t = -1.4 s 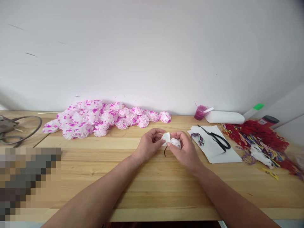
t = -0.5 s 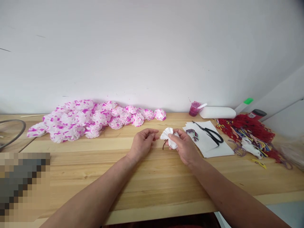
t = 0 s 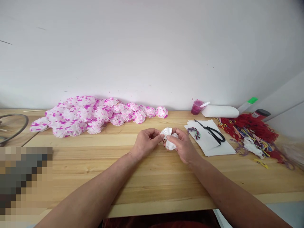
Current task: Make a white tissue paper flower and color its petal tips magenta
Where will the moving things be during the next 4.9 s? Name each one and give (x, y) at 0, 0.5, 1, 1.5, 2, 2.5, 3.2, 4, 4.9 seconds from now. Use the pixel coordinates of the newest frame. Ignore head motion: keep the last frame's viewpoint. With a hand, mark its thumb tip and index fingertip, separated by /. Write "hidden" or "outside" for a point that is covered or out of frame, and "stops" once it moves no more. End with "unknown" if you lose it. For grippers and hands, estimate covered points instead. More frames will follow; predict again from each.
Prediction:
right hand: (166, 135)/(167, 134) (167, 134)/(167, 133) (165, 135)/(165, 135) (168, 135)/(169, 131) (167, 139)/(166, 138) (167, 138)/(167, 138) (168, 139)/(167, 138) (168, 140)/(167, 139) (168, 140)/(167, 141)

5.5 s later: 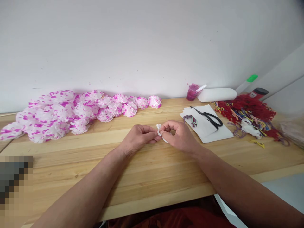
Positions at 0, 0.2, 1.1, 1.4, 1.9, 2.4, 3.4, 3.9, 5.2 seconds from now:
left hand: (161, 135)/(162, 136) (161, 135)/(162, 136) (159, 134)/(160, 138) (159, 134)/(160, 138) (160, 135)/(160, 138) (160, 136)/(160, 138) (159, 132)/(158, 134) (160, 130)/(159, 133) (156, 130)/(154, 130)

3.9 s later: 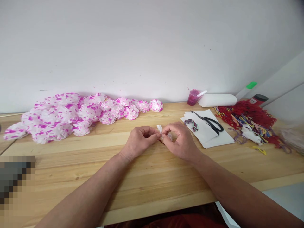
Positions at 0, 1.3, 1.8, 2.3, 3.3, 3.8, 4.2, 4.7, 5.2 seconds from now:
left hand: (161, 134)/(160, 137) (157, 134)/(155, 134) (157, 133)/(154, 133) (156, 128)/(152, 130) (160, 134)/(158, 135) (161, 132)/(156, 134) (159, 130)/(153, 133) (158, 130)/(153, 130) (158, 132)/(157, 129)

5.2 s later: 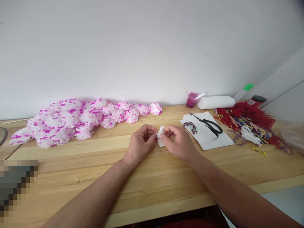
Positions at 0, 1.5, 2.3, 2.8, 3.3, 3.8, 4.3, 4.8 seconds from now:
left hand: (157, 135)/(156, 132) (156, 134)/(152, 136) (158, 135)/(153, 137) (159, 134)/(153, 136) (158, 135)/(151, 137) (156, 132)/(149, 135) stops

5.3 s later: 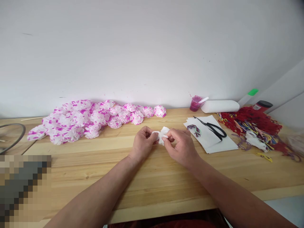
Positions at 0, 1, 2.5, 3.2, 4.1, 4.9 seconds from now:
left hand: (159, 133)/(154, 136) (160, 132)/(155, 137) (162, 136)/(159, 127) (164, 137)/(162, 139) (160, 136)/(158, 138) (162, 133)/(155, 137)
right hand: (166, 138)/(168, 141) (165, 137)/(168, 140) (172, 134)/(171, 134) (169, 138)/(168, 135) (172, 137)/(172, 137) (167, 139)/(168, 138)

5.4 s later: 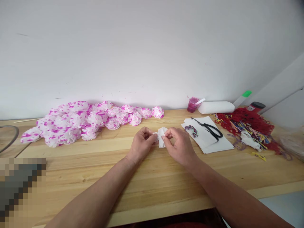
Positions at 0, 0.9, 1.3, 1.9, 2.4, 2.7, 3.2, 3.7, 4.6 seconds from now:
left hand: (159, 134)/(153, 136) (160, 133)/(155, 134) (160, 137)/(155, 137) (157, 132)/(153, 137) (160, 133)/(154, 136) (157, 131)/(152, 136) (157, 131)/(152, 135) (159, 133)/(159, 131) (157, 136)/(155, 139)
right hand: (165, 137)/(166, 139) (166, 137)/(167, 139) (164, 139)/(166, 139) (166, 140)/(166, 140) (165, 137)/(166, 139) (164, 141)/(165, 141) (163, 136)/(164, 133) (169, 131)/(171, 128) (170, 137)/(170, 137)

